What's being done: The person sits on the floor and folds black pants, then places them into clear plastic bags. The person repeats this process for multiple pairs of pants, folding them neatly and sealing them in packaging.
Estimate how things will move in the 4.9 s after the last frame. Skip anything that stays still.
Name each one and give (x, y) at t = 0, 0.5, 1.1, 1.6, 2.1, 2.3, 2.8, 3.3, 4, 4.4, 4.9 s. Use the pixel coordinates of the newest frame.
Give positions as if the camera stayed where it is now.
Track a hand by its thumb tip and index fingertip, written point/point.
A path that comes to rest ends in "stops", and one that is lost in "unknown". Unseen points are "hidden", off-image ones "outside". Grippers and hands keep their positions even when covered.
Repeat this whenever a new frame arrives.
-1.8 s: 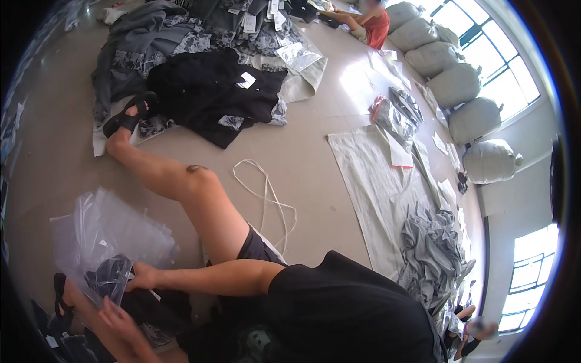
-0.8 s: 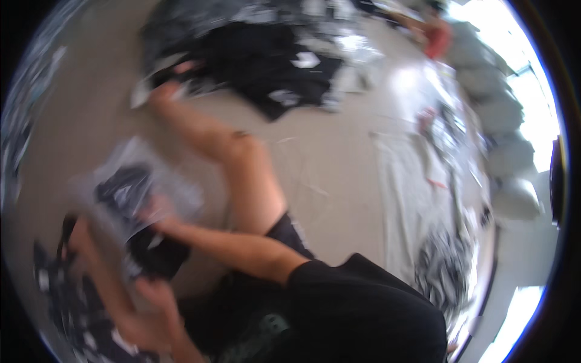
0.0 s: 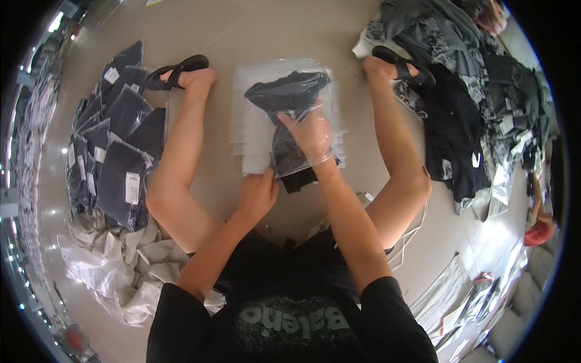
black garment with patterned trim: (290, 123) (292, 125) (285, 114) (280, 119) (277, 109) (263, 96) (270, 141) (282, 132) (288, 151) (285, 149) (109, 124)
clear plastic bag: (289, 116) (291, 125) (284, 113) (280, 119) (277, 109) (263, 96) (270, 138) (281, 128) (288, 152) (284, 150) (109, 124)
left hand: (276, 182)/(271, 180) (279, 185)/(274, 185) (277, 170)/(272, 167) (261, 175)/(256, 169) (248, 137)/(256, 134) (198, 96)/(207, 91) (288, 106)/(289, 90) (251, 101)/(249, 97) (262, 148)/(250, 145) (266, 146)/(263, 142) (97, 161)/(94, 155)
right hand: (286, 118)/(316, 102) (280, 165)/(273, 145) (296, 141)/(316, 119) (317, 164)/(317, 155) (331, 138)/(332, 134) (339, 98)/(340, 94) (322, 107)/(319, 103) (351, 110)/(349, 108) (276, 152)/(285, 123) (274, 153)/(279, 126) (425, 127)/(442, 104)

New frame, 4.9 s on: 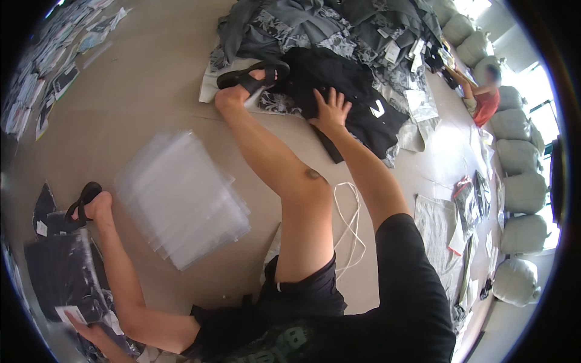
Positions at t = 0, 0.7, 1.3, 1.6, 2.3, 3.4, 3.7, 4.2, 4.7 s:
black garment with patterned trim: (64, 277) (113, 317) stops
clear plastic bag: (64, 277) (113, 317) stops
black garment with patterned trim: (343, 98) (322, 31) (127, 230) (156, 264) (152, 242) (72, 289) (76, 249) (96, 241) (83, 349)
left hand: (75, 311)/(69, 307) (112, 218)/(96, 201) (61, 226)/(51, 240) (134, 224)/(121, 227) (131, 238)/(117, 214) unknown
right hand: (313, 121)/(317, 89) outside (194, 61)/(204, 68) (171, 219)/(172, 180) (129, 166)/(142, 161) (72, 40)/(112, 32) (105, 37)/(131, 44) (104, 45)/(146, 49) unknown

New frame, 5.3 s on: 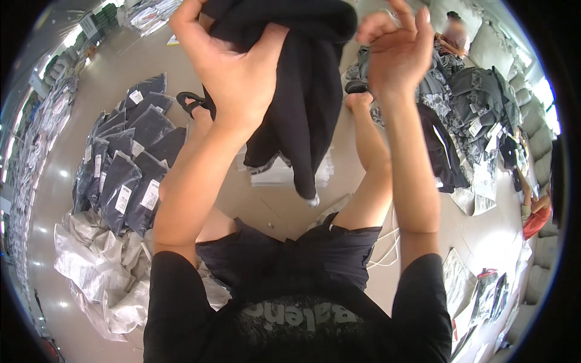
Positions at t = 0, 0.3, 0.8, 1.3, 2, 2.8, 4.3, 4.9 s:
black garment with patterned trim: (295, 86) (296, 128) (296, 143) (294, 140) (290, 139) (295, 145) (289, 151) (289, 147)
left hand: (276, 24)/outside (280, 20)/outside (276, 153)/(266, 155) (293, 172)/(284, 182) (277, 181)/(262, 177) (286, 178)/(270, 173) (275, 178)/(270, 170) (303, 161)/(304, 149)
right hand: (408, 6)/outside (332, 106)/(316, 107) (318, 145)/(327, 143) (306, 157)/(314, 146) (316, 167)/(313, 164) (315, 163)/(316, 152) (316, 163)/(320, 169) (297, 103)/(304, 108)

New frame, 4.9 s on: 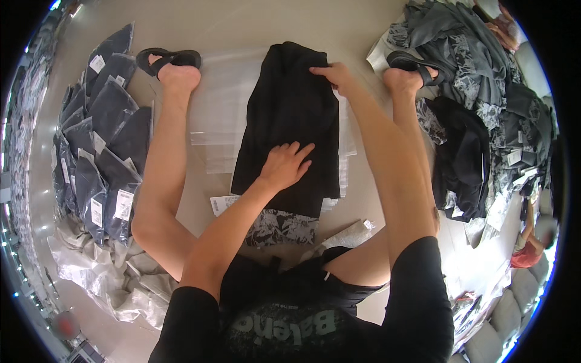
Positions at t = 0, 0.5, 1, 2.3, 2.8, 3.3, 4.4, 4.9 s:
black garment with patterned trim: (290, 136) (292, 170) (288, 185) (297, 191) (289, 183) (287, 178) (292, 175) (290, 172)
left hand: (308, 162)/(312, 145) (282, 164)/(283, 148) (251, 173)/(253, 168) (265, 154)/(256, 152) (261, 154)/(263, 150) (236, 189)/(227, 177) (268, 168)/(252, 156) (259, 169)/(253, 160)
right hand: (310, 68)/(318, 71) (337, 214)/(328, 205) (327, 146)/(333, 138) (347, 117)/(355, 115) (324, 131)/(319, 125) (276, 180)/(282, 151) (324, 160)/(342, 148) (306, 168)/(317, 146)

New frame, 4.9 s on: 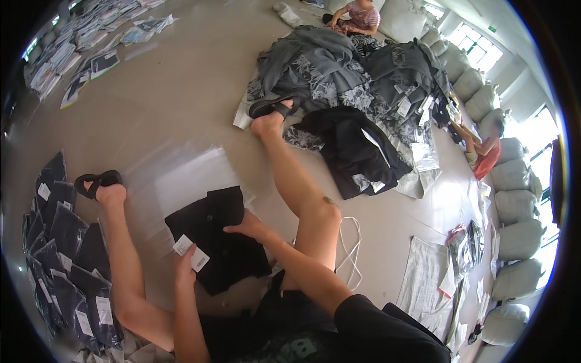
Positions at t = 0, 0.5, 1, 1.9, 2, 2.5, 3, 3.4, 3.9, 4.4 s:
black garment with patterned trim: (218, 238) (220, 239) (224, 228) (217, 235) (216, 247) (229, 252) (234, 260) (236, 268) (235, 277) (224, 272)
clear plastic bag: (198, 186) (198, 186) (198, 186) (184, 201) (190, 202) (179, 199) (187, 199) (194, 202) (200, 206) (199, 207)
left hand: (195, 246)/(189, 241) (210, 249)/(194, 237) (246, 254)/(230, 236) (170, 213)/(169, 213) (170, 201)/(169, 203) (177, 255)/(184, 247) (189, 260)/(196, 252) (198, 269)/(206, 264) (202, 285)/(207, 279) (170, 271)/(170, 264)
right hand: (225, 228)/(228, 208) (231, 227)/(239, 210) (214, 237)/(230, 218) (240, 239)/(225, 222) (240, 246)/(211, 237) (231, 252)/(206, 244) (238, 259)/(215, 254) (239, 267)/(218, 266) (238, 273)/(220, 276) (236, 270)/(215, 262)

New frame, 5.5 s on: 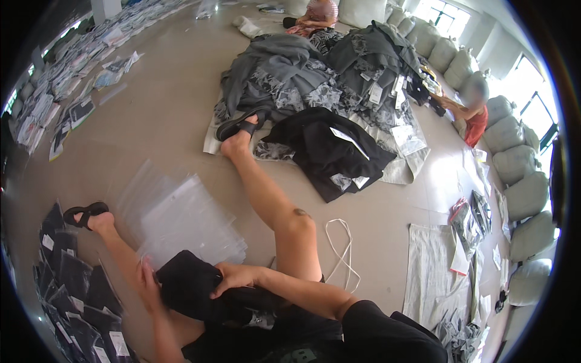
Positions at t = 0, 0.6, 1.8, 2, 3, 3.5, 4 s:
black garment with patterned trim: (204, 290) (200, 274) (207, 250) (206, 253) (193, 239) (204, 241) (207, 235)
clear plastic bag: (182, 227) (163, 228) (183, 231) (189, 227) (188, 234) (200, 239) (203, 235)
left hand: (145, 263)/(152, 259) (197, 277)/(200, 271) (196, 295)/(191, 292) (192, 287)/(188, 287) (208, 279)/(204, 280) (220, 285)/(216, 285) (226, 281)/(221, 282)
right hand: (215, 298)/(203, 291) (200, 277)/(199, 268) (203, 238)/(205, 242) (200, 244)/(205, 244) (191, 235)/(198, 204) (211, 267)/(200, 252) (206, 242)/(208, 218)

